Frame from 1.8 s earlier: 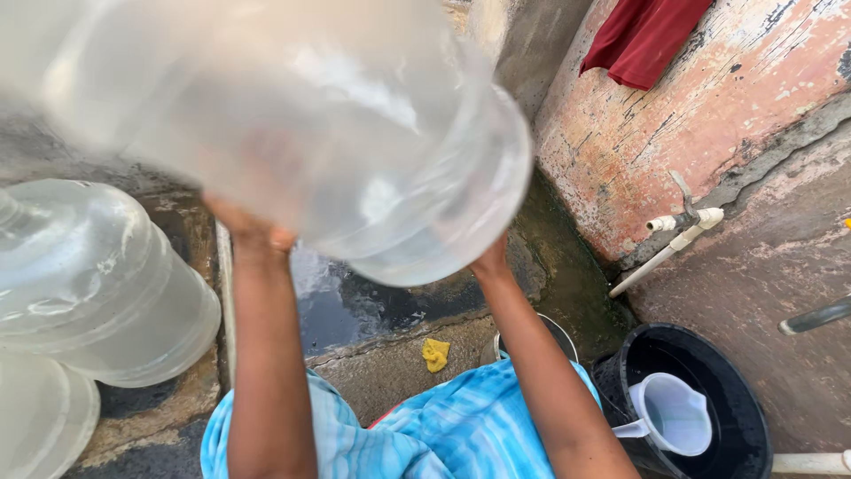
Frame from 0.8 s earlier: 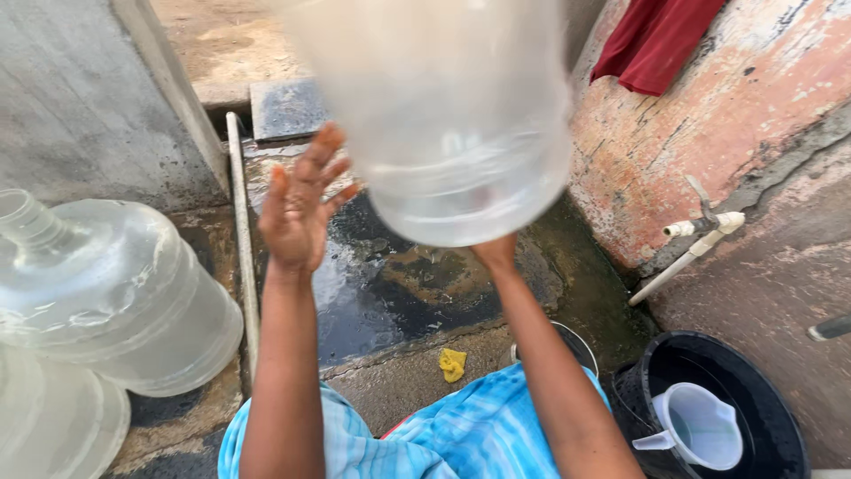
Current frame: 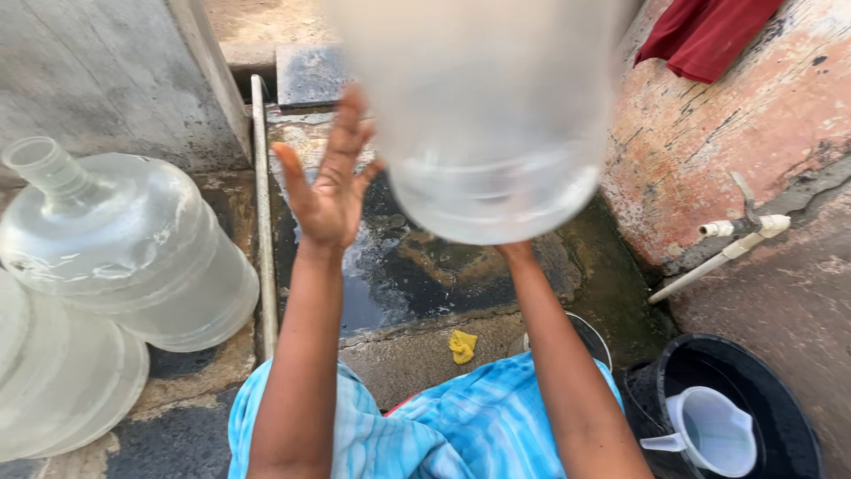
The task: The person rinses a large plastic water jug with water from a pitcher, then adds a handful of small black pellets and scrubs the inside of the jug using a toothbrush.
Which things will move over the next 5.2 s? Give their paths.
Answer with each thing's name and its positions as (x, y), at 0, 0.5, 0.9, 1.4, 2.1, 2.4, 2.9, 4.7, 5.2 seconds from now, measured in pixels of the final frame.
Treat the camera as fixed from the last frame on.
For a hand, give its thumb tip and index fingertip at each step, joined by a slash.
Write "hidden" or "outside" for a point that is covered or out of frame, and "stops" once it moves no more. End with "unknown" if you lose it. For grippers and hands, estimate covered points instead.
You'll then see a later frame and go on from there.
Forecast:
clear plastic water jug marked US: (481, 93) (555, 86) (379, 74) (490, 93) (501, 57) (312, 102) (619, 98) (524, 79) outside
left hand: (281, 157)/(345, 110) (276, 146)/(322, 112) (297, 149)/(330, 114) (282, 139)/(324, 108) (305, 136)/(316, 104) (240, 143)/(276, 121) (299, 141)/(350, 78) (429, 128)/(481, 122) outside
right hand: (467, 205)/(493, 172) (463, 214)/(477, 183) (461, 210)/(484, 183) (464, 215)/(488, 176) (459, 222)/(483, 194) (433, 240)/(449, 200) (472, 207)/(498, 176) unknown

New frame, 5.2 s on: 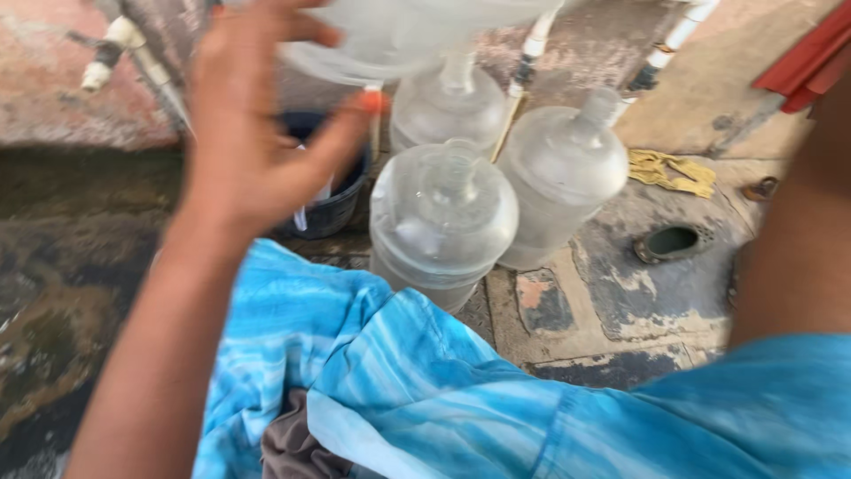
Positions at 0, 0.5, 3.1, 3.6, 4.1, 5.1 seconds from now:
clear plastic water jug marked US: (399, 27) outside hidden hidden hidden hidden
left hand: (372, 102)/(322, 6) (699, 290)/(722, 241) unknown

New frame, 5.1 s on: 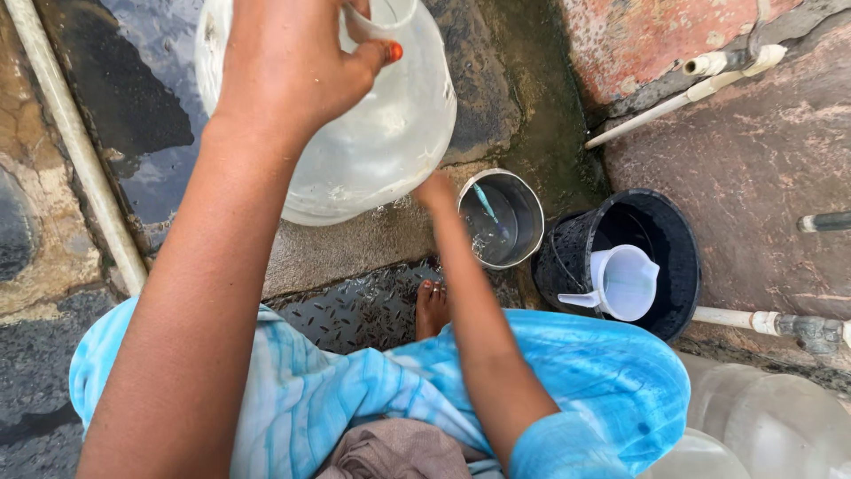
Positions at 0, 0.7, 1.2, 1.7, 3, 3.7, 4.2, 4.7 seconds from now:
large clear plastic water jug: (348, 113) (320, 92) (324, 104) (367, 132) (416, 160) (430, 173) (427, 194) (408, 179)
handful of small black pellets: hidden hidden hidden hidden (495, 224) (518, 230) (630, 180) (611, 138)
left hand: (377, 54)/(349, 17) (334, 42)/(298, 14) (378, 57)/(344, 27) (475, 151)/(469, 38) (496, 184)/(501, 118) (528, 200)/(529, 133) (565, 227)/(579, 169) (551, 199)/(561, 136)
right hand: (415, 192)/(421, 183) (423, 217)/(420, 220) (453, 180)/(457, 175) (455, 221)/(464, 221) (510, 206)/(502, 205) (541, 219)/(538, 217) (676, 170)/(670, 166) (656, 117)/(642, 103)

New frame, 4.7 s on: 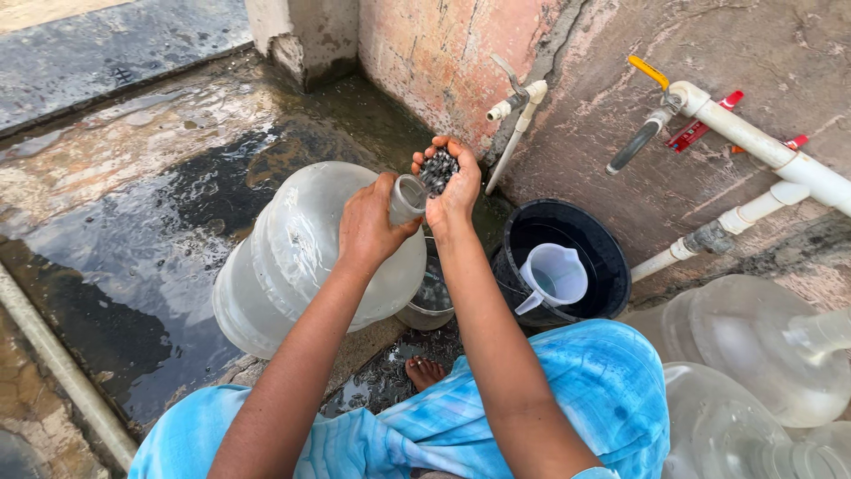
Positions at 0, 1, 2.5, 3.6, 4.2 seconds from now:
large clear plastic water jug: (312, 255) (308, 254) (265, 234) (314, 266) (319, 261)
handful of small black pellets: (437, 170) (422, 160) hidden hidden hidden
handful of small black pellets: hidden hidden (412, 302) (475, 213) (447, 178)
left hand: (417, 224)/(398, 183) (412, 216)/(388, 176) (303, 208)/(282, 181) (406, 239)/(387, 204) (424, 237)/(408, 198)
right hand: (455, 146)/(441, 142) (437, 125)/(419, 131) (401, 287)/(395, 296) (488, 194)/(486, 192) (475, 153)/(454, 154)

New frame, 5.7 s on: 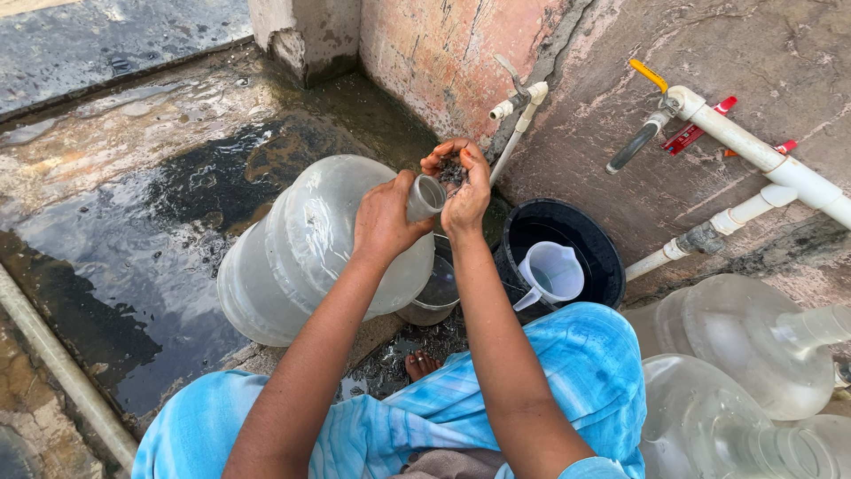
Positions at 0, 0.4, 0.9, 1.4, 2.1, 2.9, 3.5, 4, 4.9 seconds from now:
large clear plastic water jug: (319, 249) (318, 247) (309, 236) (316, 241) (316, 243) (298, 228) (307, 251) (303, 261) (298, 249)
handful of small black pellets: (452, 173) (463, 202) (443, 276) (459, 190) (438, 152) hidden hidden hidden hidden
purple and teal toothbrush: (414, 269) (414, 269) (414, 269) (414, 269) (414, 269) (414, 269) (426, 254) (385, 90) (310, 166)
left hand: (429, 222)/(413, 188) (413, 220)/(393, 182) (382, 207)/(358, 174) (406, 216)/(387, 175) (408, 211)/(392, 166) (337, 215)/(315, 176) (343, 221)/(317, 186) (367, 228)/(338, 193) (321, 201)/(313, 164)
right hand: (468, 152)/(448, 154) (472, 189)/(461, 187) (442, 260)/(439, 254) (472, 178)/(465, 174) (461, 131)/(447, 130) (410, 289)/(420, 289) (418, 253)/(429, 249) (389, 46)/(411, 58) (302, 134)/(312, 148)

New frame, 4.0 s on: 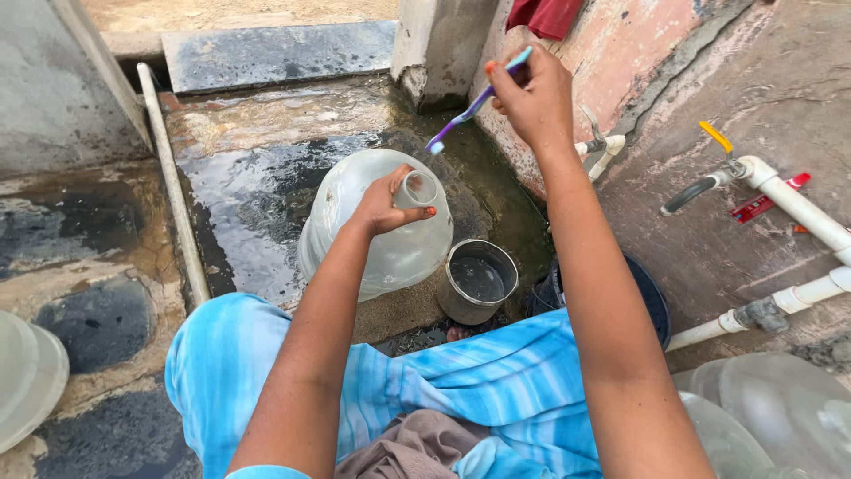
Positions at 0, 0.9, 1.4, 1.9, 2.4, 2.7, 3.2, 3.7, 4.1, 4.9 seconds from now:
purple and teal toothbrush: (479, 101) (406, 142) (407, 133) (414, 132) (416, 142) (416, 153) (418, 149) (414, 151) (405, 161) (436, 134)
left hand: (434, 214)/(420, 182) (405, 181)/(408, 155) (407, 178)/(418, 174) (412, 182)/(421, 179) (423, 192)/(429, 175) (420, 197)/(424, 165) (418, 200)/(420, 169) (415, 200)/(418, 167) (414, 207)/(420, 171) (410, 219)/(422, 178)
right hand: (491, 70)/(505, 84) (408, 124)/(412, 139) (486, 115)/(469, 115) (426, 145)/(431, 117) (424, 135)/(422, 138) (436, 137)/(430, 144) (429, 134)/(425, 142) (421, 134)/(419, 141) (418, 156)/(410, 150) (445, 120)/(439, 134)

